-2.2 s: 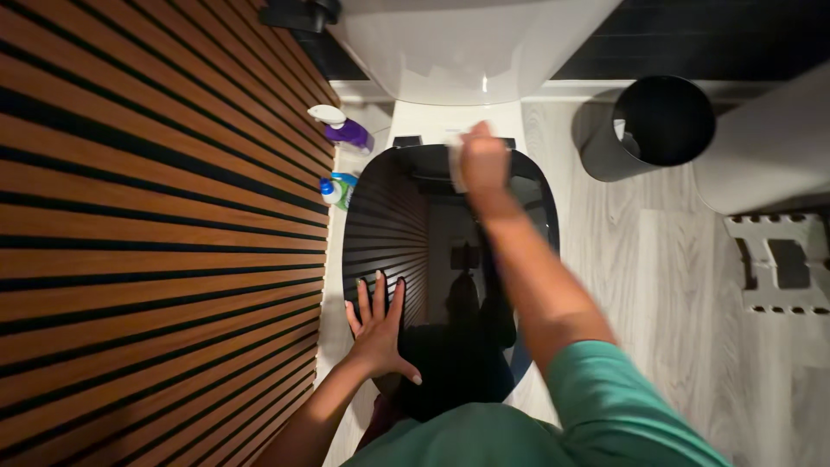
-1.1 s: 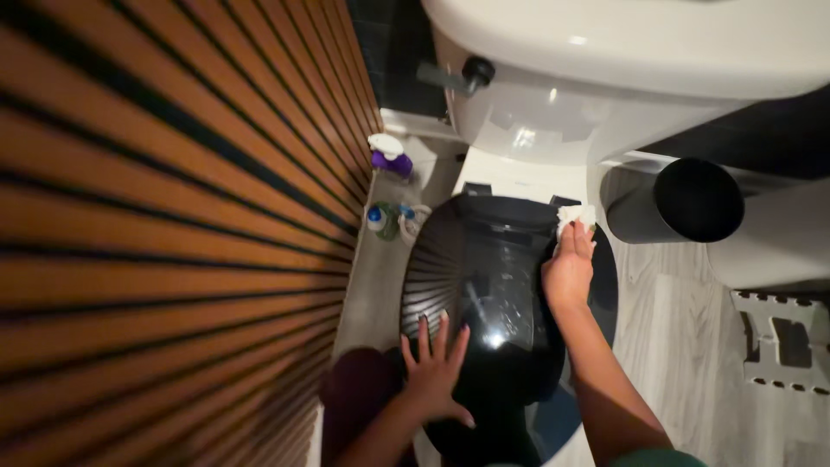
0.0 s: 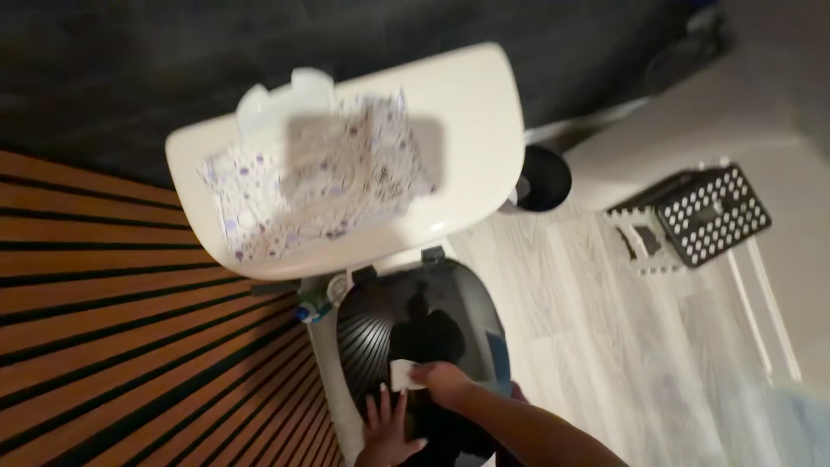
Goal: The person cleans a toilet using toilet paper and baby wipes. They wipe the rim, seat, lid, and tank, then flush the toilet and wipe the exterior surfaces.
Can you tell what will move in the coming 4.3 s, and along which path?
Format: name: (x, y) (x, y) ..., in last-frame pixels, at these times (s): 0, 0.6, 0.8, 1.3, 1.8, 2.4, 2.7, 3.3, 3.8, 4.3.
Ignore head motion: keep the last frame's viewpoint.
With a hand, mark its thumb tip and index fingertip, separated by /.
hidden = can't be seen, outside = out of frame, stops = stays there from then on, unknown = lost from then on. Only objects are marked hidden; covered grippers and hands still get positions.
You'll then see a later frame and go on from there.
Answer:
purple-dotted baby wipes pack: (318, 175) (318, 175) (318, 175) (274, 211) (245, 214) (259, 209) (265, 213) (275, 244) (270, 239) (266, 224)
folded wad of white toilet paper: (406, 375) (557, 206) (558, 192) hidden hidden hidden hidden hidden hidden hidden
left hand: (425, 437)/(402, 391) (485, 328)/(469, 309) (458, 316)/(447, 303) (377, 255)/(331, 201) (372, 245)/(341, 209) (351, 250)/(328, 211) (355, 248)/(330, 209) (343, 260)/(292, 203) (347, 234)/(323, 206) (338, 240)/(327, 205)
right hand: (431, 384)/(411, 375) (575, 217)/(574, 212) (577, 195)/(577, 187) (386, 140)/(393, 98) (372, 200)/(350, 190) (373, 248)/(350, 220) (373, 250)/(352, 216) (363, 236)/(346, 179) (351, 210)/(348, 196) outside

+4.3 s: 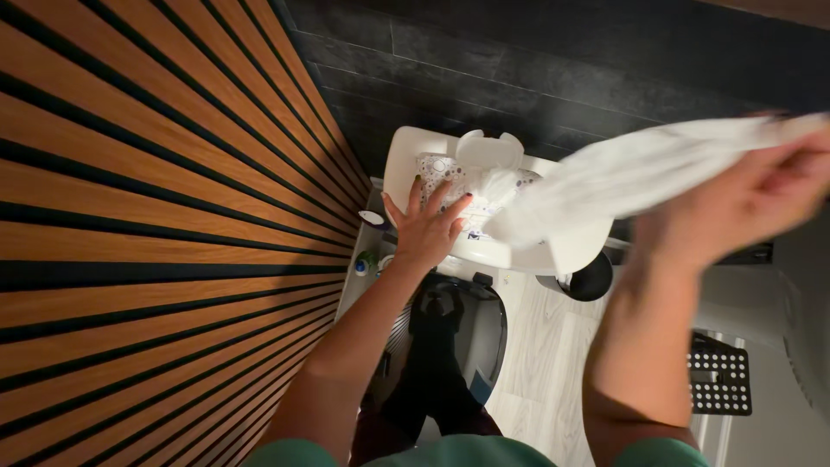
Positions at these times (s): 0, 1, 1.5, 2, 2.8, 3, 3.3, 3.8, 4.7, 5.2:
purple-dotted baby wipes pack: (477, 197) (488, 202) (490, 205) (478, 208) (334, 320) (356, 329) (375, 324) (395, 311) (480, 207) (494, 204)
white baby wipe: (622, 175) (487, 274) (485, 279) (569, 222) (522, 161) (417, 147) (471, 193) (466, 220) (573, 189) (605, 260)
left hand: (462, 226)/(468, 201) (479, 188)/(484, 178) (476, 213)/(485, 202) (472, 253)/(494, 197) (359, 339)/(315, 285) (372, 353)/(332, 302) (385, 354)/(356, 293) (409, 342)/(371, 283) (467, 245)/(510, 199) (441, 330)/(426, 306)
right hand: (727, 132)/(710, 148) (471, 230)/(480, 195) (471, 248)/(482, 212) (587, 198)/(610, 184) (484, 166)/(510, 142) (407, 152)/(424, 122) (468, 219)/(465, 189) (445, 248)/(453, 216) (581, 193)/(594, 173) (582, 245)/(574, 232)

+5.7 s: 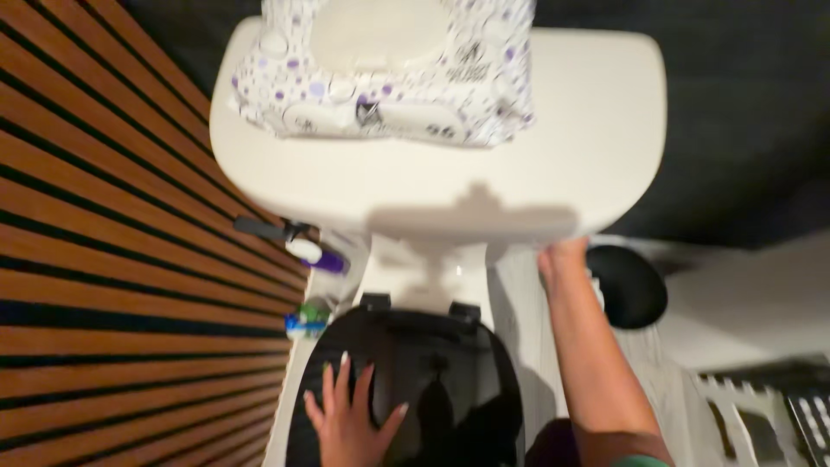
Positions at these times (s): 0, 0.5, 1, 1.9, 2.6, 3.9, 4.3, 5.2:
white baby wipe: (606, 212) (534, 217) (422, 238) (491, 175) (336, 173) (379, 199) (411, 209) (428, 261)
left hand: (399, 404)/(367, 360) (364, 365)/(351, 342) (463, 308)/(451, 274) (515, 259)/(480, 204) (325, 200)/(310, 152) (216, 220)/(188, 189) (300, 359)/(282, 340) (362, 438)/(354, 420)
right hand: (576, 200)/(563, 183) (484, 225)/(479, 202) (479, 235)/(458, 217) (558, 158)/(533, 160) (371, 195)/(357, 144) (371, 228)/(333, 208) (391, 219)/(375, 209) (446, 272)/(425, 269)

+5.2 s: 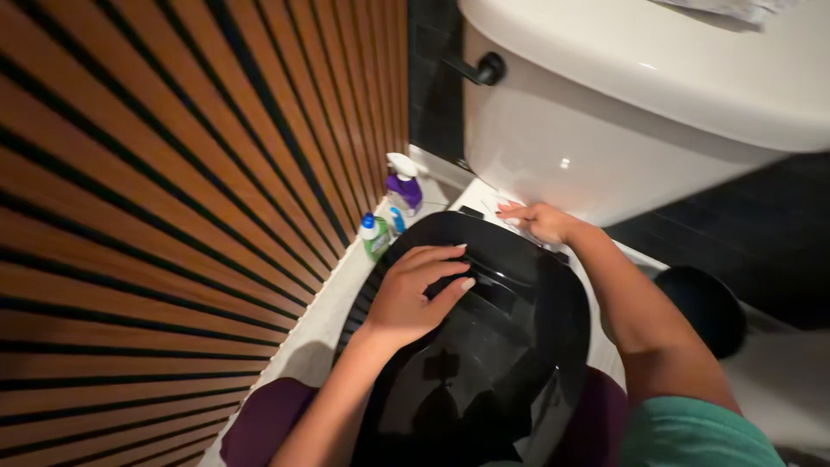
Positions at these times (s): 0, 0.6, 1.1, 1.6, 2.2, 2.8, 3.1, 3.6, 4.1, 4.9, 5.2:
white baby wipe: (508, 211) (601, 302) (479, 253) (586, 329) (591, 401) hidden hidden hidden hidden hidden hidden
left hand: (468, 285)/(464, 268) (521, 365)/(518, 356) (475, 353)/(473, 350) (446, 371)/(441, 374) (449, 360)/(448, 357) (430, 348)/(429, 351) (398, 409)/(392, 404) unknown
right hand: (521, 226)/(501, 219) (629, 304)/(616, 282) (424, 274)/(428, 241) (533, 328)/(541, 290) (604, 399)/(596, 377) unknown

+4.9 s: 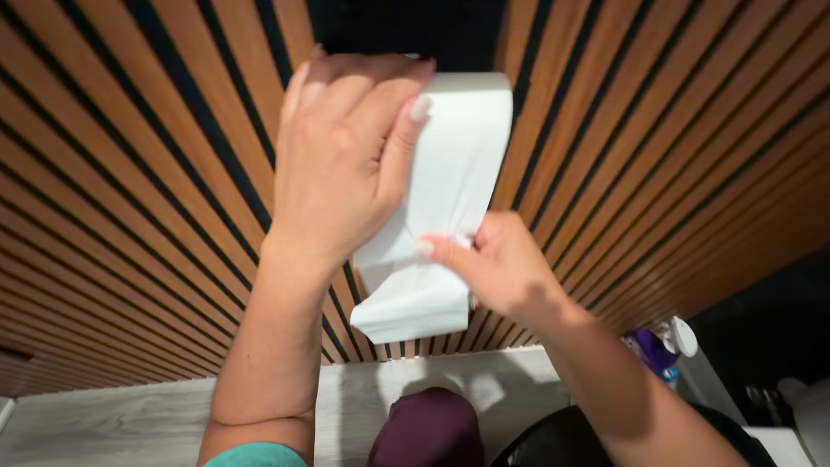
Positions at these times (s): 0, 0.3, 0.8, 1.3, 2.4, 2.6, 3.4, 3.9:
toilet paper roll: (447, 110) (432, 81) hidden hidden hidden hidden hidden hidden
strip of white toilet paper: (415, 279) (501, 379) outside outside outside outside outside outside
left hand: (422, 102)/(420, 82) (457, 47)/(451, 47) unknown
right hand: (427, 242)/(416, 241) (538, 406)/(544, 398) outside unknown

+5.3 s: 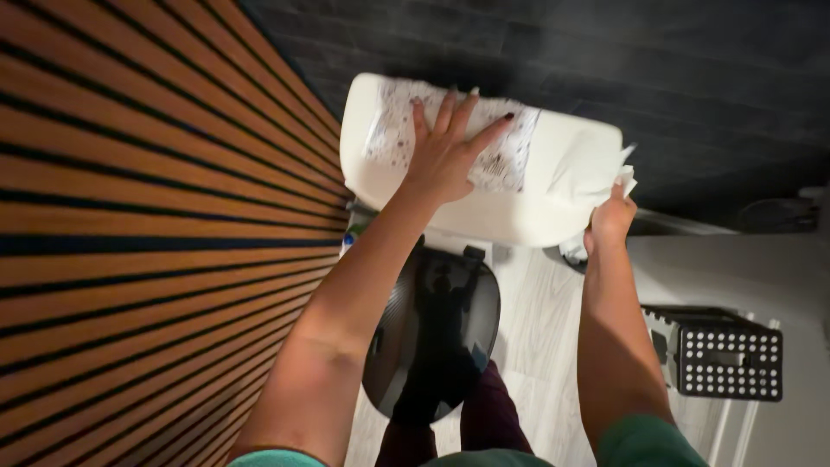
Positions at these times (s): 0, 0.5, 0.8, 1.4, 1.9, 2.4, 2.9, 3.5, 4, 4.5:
purple-dotted baby wipes pack: (454, 134) (481, 129) stops
strip of white toilet paper: (597, 171) (600, 222) (452, 227) hidden hidden hidden (458, 240) (405, 213) (477, 242) (478, 253)
left hand: (466, 182)/(510, 121) (408, 331)/(396, 319) (389, 327)/(380, 316) (424, 330)/(366, 327) (432, 301)/(400, 272) (426, 237)/(418, 228) (447, 269)/(439, 249) (414, 240)/(411, 220) (426, 260)/(422, 245) (410, 302)/(404, 284)
right hand: (618, 183)/(605, 180) (583, 218)/(590, 224) (431, 199)/(428, 193) (526, 224)/(525, 218) (469, 239)/(475, 228) (408, 249)/(407, 235) (470, 248)/(471, 234) (418, 218)/(415, 208) (490, 241)/(490, 232) (485, 258)/(495, 255)

